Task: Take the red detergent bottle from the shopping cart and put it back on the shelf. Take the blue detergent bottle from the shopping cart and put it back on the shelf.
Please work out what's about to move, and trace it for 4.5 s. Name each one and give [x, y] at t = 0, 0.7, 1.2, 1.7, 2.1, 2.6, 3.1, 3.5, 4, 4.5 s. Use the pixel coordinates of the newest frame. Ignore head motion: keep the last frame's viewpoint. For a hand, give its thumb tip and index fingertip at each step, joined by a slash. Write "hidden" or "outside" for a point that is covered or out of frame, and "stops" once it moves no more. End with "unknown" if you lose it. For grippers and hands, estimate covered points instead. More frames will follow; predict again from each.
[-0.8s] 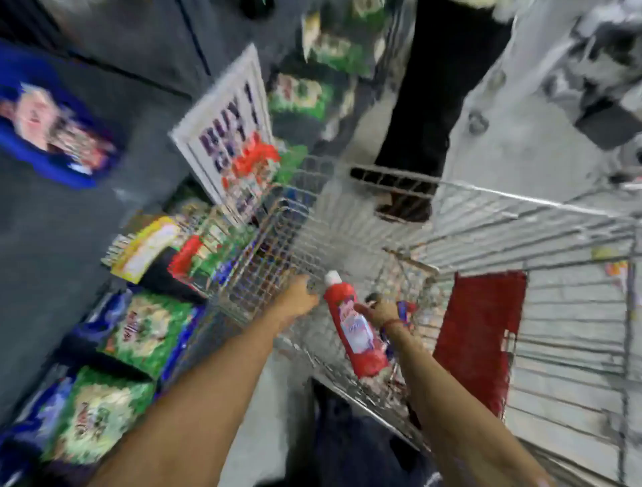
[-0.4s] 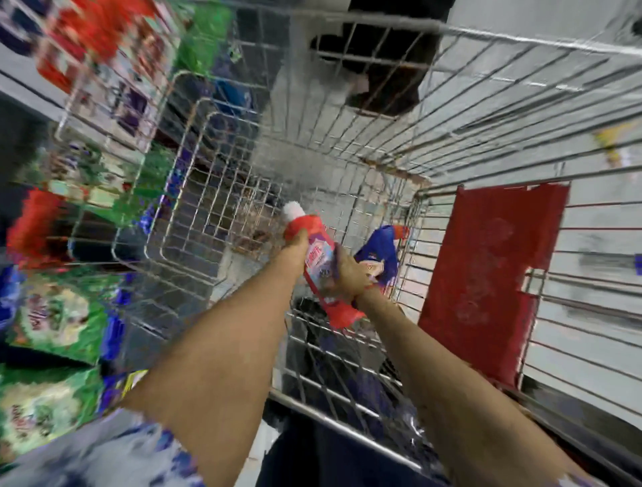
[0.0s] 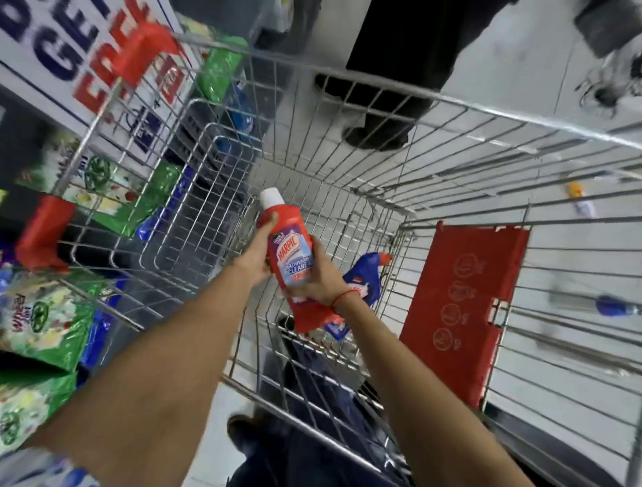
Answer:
red Harpic bottle: [293, 261] outside hidden hidden hidden hidden hidden hidden hidden hidden
blue Harpic bottle: [361, 286] [361, 286] [361, 286] [361, 286] [361, 286] [361, 286] [361, 286] [349, 296] [353, 291] [327, 259]
right hand: [286, 293]/[310, 239] outside unknown

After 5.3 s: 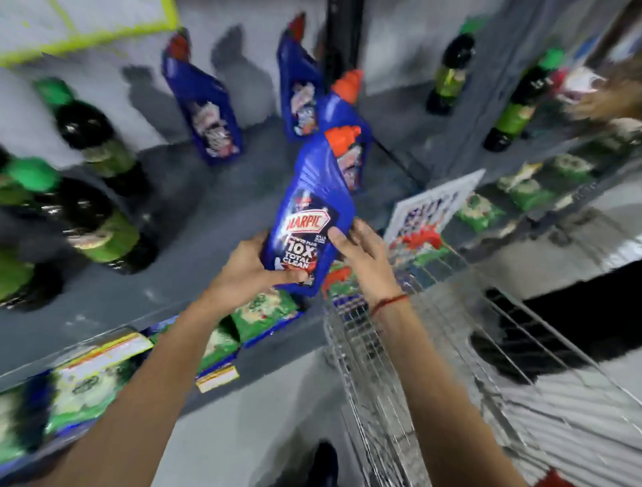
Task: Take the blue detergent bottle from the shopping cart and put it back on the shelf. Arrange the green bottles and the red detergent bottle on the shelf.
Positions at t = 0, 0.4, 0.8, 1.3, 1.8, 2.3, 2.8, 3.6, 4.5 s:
blue Harpic bottle: [311, 216] [216, 186] [224, 182] [225, 187] [236, 178] [238, 178] [246, 189] stops
blue Harpic bottle: [346, 120] [346, 120] [346, 120] [346, 120] [337, 140] [339, 144] [341, 151] [341, 151] hidden
dark bottle with green cap: [20, 276] [20, 276] [20, 276] [20, 276] [20, 276] [20, 276] [20, 276] outside outside
dark bottle with green cap: [90, 223] [90, 223] [90, 223] [90, 223] [90, 223] [90, 223] [90, 223] [110, 223] [35, 237]
left hand: [308, 282]/[296, 250] [242, 239]/[219, 214] [249, 231]/[219, 205] [244, 240]/[224, 216] [256, 230]/[240, 212] [255, 230]/[240, 212] [175, 283]/[163, 270] [46, 297]/[8, 286] outside
right hand: [328, 237]/[325, 226] [249, 204]/[240, 185] [243, 195]/[240, 167] [322, 202]/[370, 178] [315, 194]/[363, 161] [316, 194]/[363, 163] [275, 233]/[304, 215] [112, 276]/[149, 238] outside

